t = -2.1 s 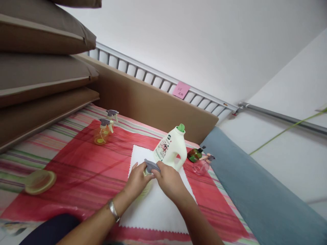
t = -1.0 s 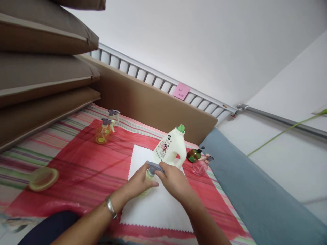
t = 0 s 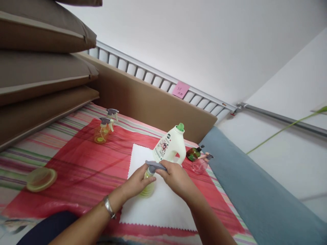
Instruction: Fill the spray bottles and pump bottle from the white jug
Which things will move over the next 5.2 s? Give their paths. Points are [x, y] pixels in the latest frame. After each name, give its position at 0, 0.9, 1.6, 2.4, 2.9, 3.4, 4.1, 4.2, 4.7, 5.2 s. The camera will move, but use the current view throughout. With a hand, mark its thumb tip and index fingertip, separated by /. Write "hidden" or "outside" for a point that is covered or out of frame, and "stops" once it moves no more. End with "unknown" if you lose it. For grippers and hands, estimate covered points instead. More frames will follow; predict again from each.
yellow spray bottle: [147, 187] [145, 186] [147, 185] [146, 184] [148, 175] [147, 180] stops
gray trigger spray head: [155, 166] [143, 155] [142, 156] [141, 156] [126, 144] [134, 153] [137, 151] [137, 151] [140, 153] [142, 154]
white jug with green spout: [171, 148] [171, 148] [171, 148] [171, 148] [171, 148] [171, 148] [182, 158] [190, 165] [210, 205] [207, 202]
left hand: [157, 179]/[156, 166] [149, 165]/[149, 160] [149, 161]/[149, 160] [148, 161]/[150, 157] [132, 149]/[131, 151] [139, 155]/[140, 160] [140, 154]/[146, 156] [141, 155]/[147, 155] [143, 156]/[151, 157] [145, 157]/[153, 158]
right hand: [158, 170]/[159, 173] [144, 194]/[150, 171] [148, 193]/[151, 171] [144, 192]/[150, 171] [147, 179]/[153, 164] [169, 168]/[173, 159] [192, 154]/[191, 159] [200, 159]/[201, 165] [212, 192]/[209, 191] [206, 193]/[207, 190]

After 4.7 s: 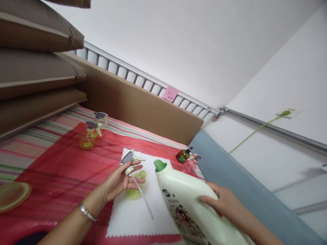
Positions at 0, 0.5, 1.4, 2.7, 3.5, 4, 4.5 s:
gray trigger spray head: [129, 159] [132, 159] [133, 161] stops
white jug with green spout: [197, 208] [195, 205] [199, 203] [203, 202] stops
left hand: [132, 162]/[141, 162] [134, 162]/[143, 163] [135, 163]/[144, 165] [136, 165]/[145, 167] stops
right hand: [199, 194]/[197, 193] [193, 195]/[194, 192] [194, 192]/[197, 187] [193, 189]/[197, 182] [194, 189]/[194, 181] [194, 189]/[195, 181] [194, 189]/[197, 183]

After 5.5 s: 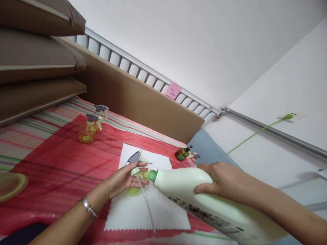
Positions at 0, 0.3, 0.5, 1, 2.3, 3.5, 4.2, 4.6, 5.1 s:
gray trigger spray head: [135, 159] [135, 159] [135, 158] [135, 159] [126, 149] [133, 136] [149, 160] [146, 168] [146, 168]
white jug with green spout: [207, 201] [207, 201] [207, 201] [206, 201] [167, 151] [158, 144] stops
left hand: [137, 162]/[146, 165] [137, 161]/[146, 164] [137, 162]/[146, 165] [137, 162]/[146, 165] [127, 151]/[138, 153] [144, 143]/[148, 139] [157, 165]/[154, 162] [153, 174]/[151, 170] [146, 178]/[146, 174]
right hand: [197, 187]/[200, 180] [196, 188]/[198, 178] [196, 187]/[200, 180] [197, 188]/[200, 181] [175, 153]/[177, 154] [182, 206]/[181, 202] [182, 223]/[179, 218] [170, 182]/[169, 169] [145, 166]/[143, 154]

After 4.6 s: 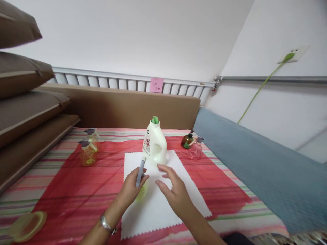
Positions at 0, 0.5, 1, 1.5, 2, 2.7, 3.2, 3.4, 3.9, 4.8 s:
yellow spray bottle: [142, 193] [137, 191] [134, 191] [134, 192] [132, 194] [130, 194] [128, 196] [124, 195] stops
gray trigger spray head: [141, 171] [122, 173] [107, 179] [104, 182] [107, 181] [105, 181] [103, 181] [103, 179] [102, 182] [106, 180]
left hand: [147, 175]/[147, 172] [143, 182]/[143, 178] [142, 182]/[139, 173] [144, 185]/[140, 173] [143, 184]/[140, 175] [143, 189]/[143, 175] [142, 184]/[141, 175] [141, 190]/[144, 179] [142, 186]/[142, 173] [143, 185]/[141, 175]
right hand: [159, 179]/[158, 166] [136, 171]/[133, 160] [133, 170]/[133, 159] [133, 171]/[132, 160] stops

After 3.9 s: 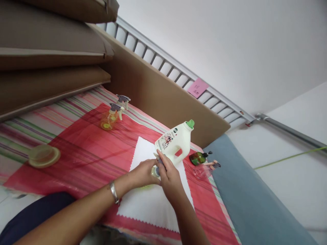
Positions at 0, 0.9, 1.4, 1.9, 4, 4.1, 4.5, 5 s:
yellow spray bottle: [147, 183] [147, 182] [150, 180] [194, 188] hidden hidden [216, 187] [216, 187]
gray trigger spray head: [159, 166] [160, 165] [165, 162] [217, 177] hidden hidden [230, 179] [230, 179]
yellow spray bottle: [108, 120] [108, 120] hidden hidden [107, 121] [109, 122] [143, 146] [143, 164]
gray trigger spray head: [116, 108] [116, 108] hidden hidden [114, 107] [117, 108] [160, 134] [158, 159]
left hand: [160, 180]/[162, 166] [160, 179]/[159, 168] [160, 177]/[162, 168] [156, 171]/[157, 161] [148, 159]/[151, 154] unknown
right hand: [160, 163]/[156, 150] [161, 163]/[157, 150] [161, 166]/[164, 148] [206, 176]/[204, 173] [114, 109]/[118, 110] [117, 111]/[121, 113] [163, 136]/[162, 140] [161, 163]/[161, 168]

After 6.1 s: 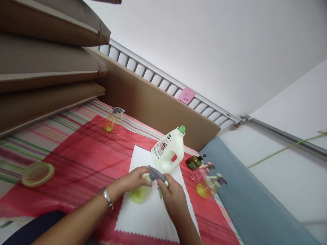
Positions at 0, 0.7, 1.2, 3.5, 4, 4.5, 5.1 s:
yellow spray bottle: [140, 190] [138, 191] [139, 191] [142, 195] [143, 196] stops
left hand: [156, 187]/[157, 179] [153, 187]/[155, 180] [153, 188]/[154, 176] [151, 203]/[150, 184] [151, 206]/[153, 182] [152, 205]/[155, 178] [157, 186]/[156, 183]
right hand: [161, 179]/[159, 181] [160, 181]/[157, 181] [160, 180]/[158, 181] [167, 170]/[168, 167] [159, 180]/[152, 176] [162, 185]/[166, 166] [139, 196]/[147, 180]

